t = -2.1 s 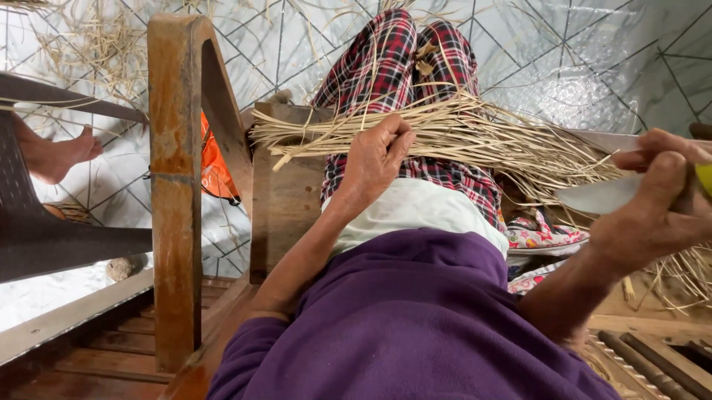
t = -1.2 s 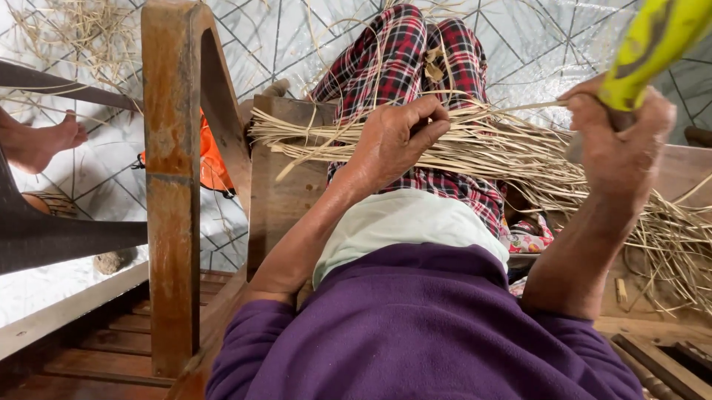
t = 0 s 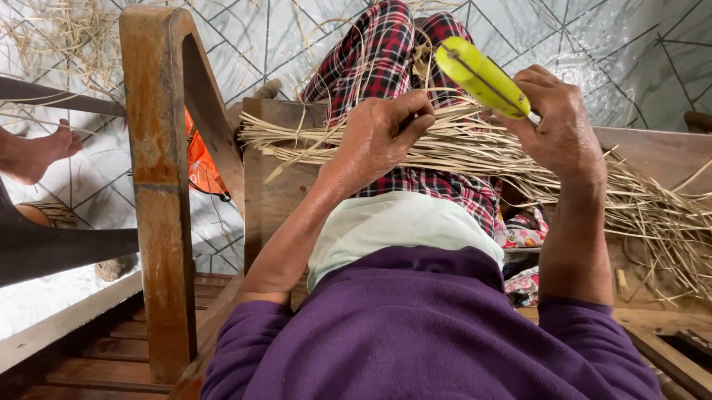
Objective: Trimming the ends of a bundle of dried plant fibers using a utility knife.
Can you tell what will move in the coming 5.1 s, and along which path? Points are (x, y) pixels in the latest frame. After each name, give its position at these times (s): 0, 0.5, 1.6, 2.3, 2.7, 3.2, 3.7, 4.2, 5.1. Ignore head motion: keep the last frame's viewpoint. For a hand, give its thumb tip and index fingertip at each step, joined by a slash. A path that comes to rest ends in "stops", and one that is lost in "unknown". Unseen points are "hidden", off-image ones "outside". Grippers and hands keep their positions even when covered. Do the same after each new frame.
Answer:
knife with yellow-green handle: (498, 93) (500, 114) hidden (552, 95) (619, 103) (611, 102) (576, 107) (630, 101) (511, 91)
single dried fiber strip: (445, 91) (442, 89) (431, 98) (455, 109) (458, 118) (457, 108) (477, 136) (476, 141) (461, 74)
left hand: (433, 119)/(429, 127) (430, 114)/(423, 120) (410, 93)/(406, 110) (436, 124)/(434, 137) (392, 132)/(385, 149) (412, 130)/(411, 89) (458, 153)/(458, 158) (438, 166)/(438, 174) (462, 96)/(468, 91)
right hand: (489, 115)/(496, 99) (514, 117)/(521, 111) unknown

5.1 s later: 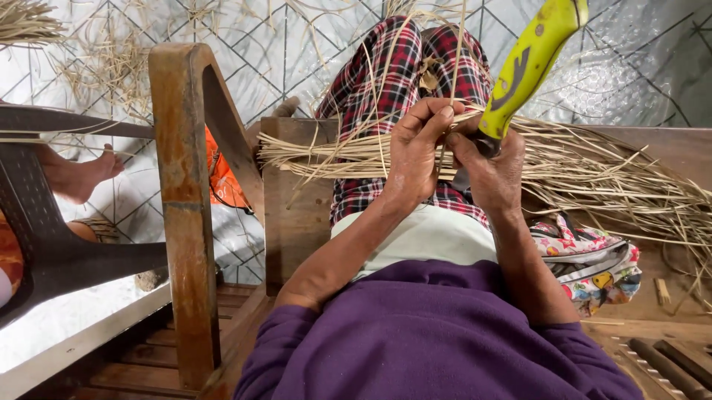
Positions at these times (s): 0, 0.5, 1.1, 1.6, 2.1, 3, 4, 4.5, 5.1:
knife with yellow-green handle: (507, 102) (514, 104) (499, 113) (483, 119) (468, 131) (458, 144) (463, 164) (471, 172) (565, 116)
single dried fiber strip: (455, 89) (446, 99) (428, 99) (420, 99) (402, 107) (382, 107) (349, 89) (332, 100) (381, 116)
left hand: (456, 110)/(462, 105) (457, 114)/(457, 100) (440, 115)/(446, 113) (427, 110)/(432, 111) (396, 82)/(399, 86) (347, 34)/(350, 45) outside unknown
right hand: (465, 126)/(455, 135) (465, 132)/(458, 143) (453, 148)/(449, 156) (440, 150)/(438, 160) (426, 161)/(427, 171) (421, 174)/(422, 180) (422, 189)/(424, 196) (426, 193)/(427, 201) (501, 129)/(501, 131)

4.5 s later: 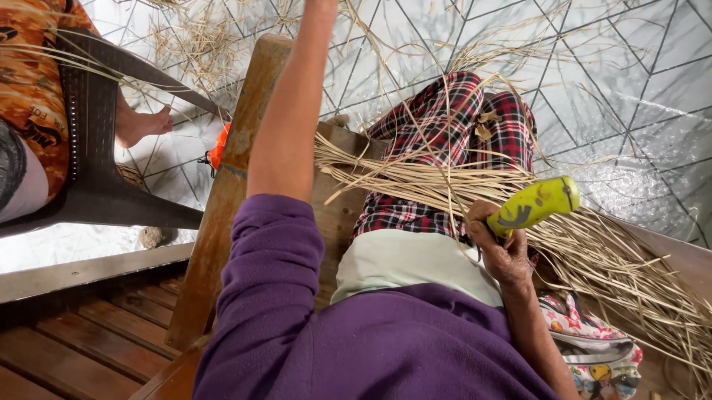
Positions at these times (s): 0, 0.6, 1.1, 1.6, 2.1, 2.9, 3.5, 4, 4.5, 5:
knife with yellow-green handle: (516, 213) (615, 187) (623, 201) (656, 213) (703, 234) outside outside (591, 187) outside (586, 198)
single dried fiber strip: (412, 117) (450, 142) (551, 185) (544, 212) (552, 226) (548, 236) (441, 144) (527, 204) (485, 175) (524, 198)
right hand: (469, 221)/(467, 228) (554, 183)/(553, 185) (559, 193)/(565, 194) (602, 202)/(600, 200) (664, 214)/(663, 213) outside outside (548, 204)/(530, 212) outside (540, 198)/(518, 194)

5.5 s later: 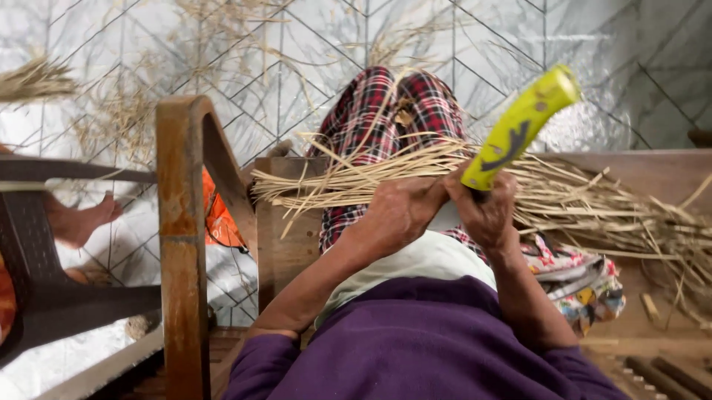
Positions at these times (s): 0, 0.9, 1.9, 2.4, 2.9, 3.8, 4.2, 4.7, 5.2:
knife with yellow-green handle: (494, 158) (530, 84) (494, 105) (495, 101) (591, 77) (472, 246) (545, 172) (668, 123) (613, 210)
single dried fiber strip: (445, 180) (411, 175) (426, 176) (441, 165) (474, 225) (414, 180) (458, 198) (456, 246) (362, 138)
left hand: (447, 196)/(442, 201) (325, 239)/(334, 240) (468, 147)/(465, 142) (460, 187)/(443, 203) (427, 238)/(423, 258) (440, 188)/(438, 206) (453, 202)/(451, 222) (425, 255)/(414, 275) (426, 193)/(436, 177)
right hand: (452, 176)/(453, 187) (518, 84)/(516, 105) (479, 113)/(497, 153) (490, 112)/(500, 136) (588, 82)/(594, 104) (439, 198)/(440, 187) (517, 169)/(512, 166) (660, 109)/(659, 120) (596, 206)/(558, 185)

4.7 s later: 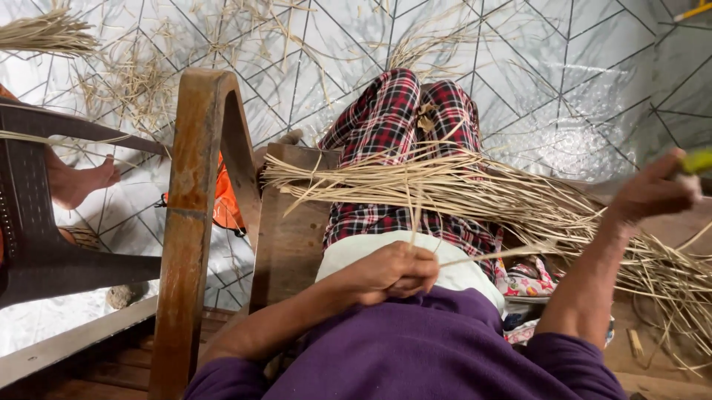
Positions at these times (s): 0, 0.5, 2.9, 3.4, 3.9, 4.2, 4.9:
knife with yellow-green handle: (690, 164) (642, 245) hidden hidden (673, 296) (520, 155) (463, 152)
single dried fiber strip: (467, 259) (391, 140) (452, 168) (451, 170) (496, 130) (432, 155) (430, 158)
left hand: (443, 265)/(430, 284) (448, 203)/(460, 188) (290, 128)/(289, 121) (292, 125)/(284, 136) (353, 134)/(348, 147) (425, 161)/(417, 167) (436, 173)/(432, 174)
right hand: (684, 150)/(680, 160) (625, 239)/(589, 213) unknown

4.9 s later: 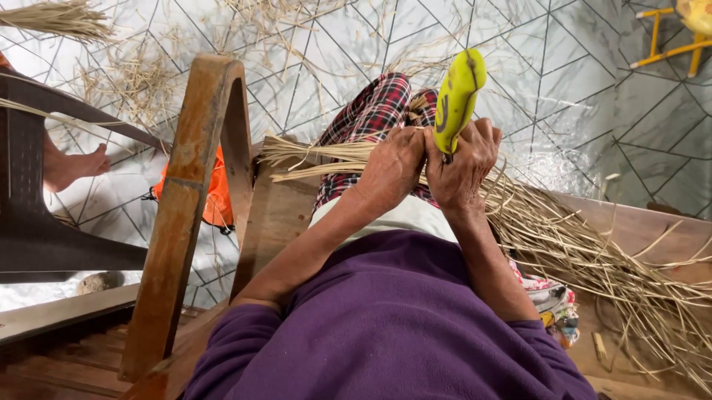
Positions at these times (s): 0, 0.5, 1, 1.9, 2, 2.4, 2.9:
knife with yellow-green handle: (452, 122) (449, 128) (444, 134) (448, 138) (447, 137) (448, 143) (481, 141)
single dried fiber strip: (423, 131) (421, 130) (421, 141) (424, 149) (424, 149) (427, 154) (444, 161)
left hand: (427, 148)/(423, 149) (423, 155)/(418, 155) (423, 163)/(418, 163) (426, 171)/(422, 171) (427, 172)/(422, 172) (430, 174)/(420, 177) (447, 176)/(436, 180)
right hand: (427, 128)/(438, 142) (429, 134)/(438, 152) (426, 141)/(438, 158) (431, 147)/(438, 162) (429, 147)/(438, 162) (432, 148)/(442, 170) (453, 149)/(464, 168)

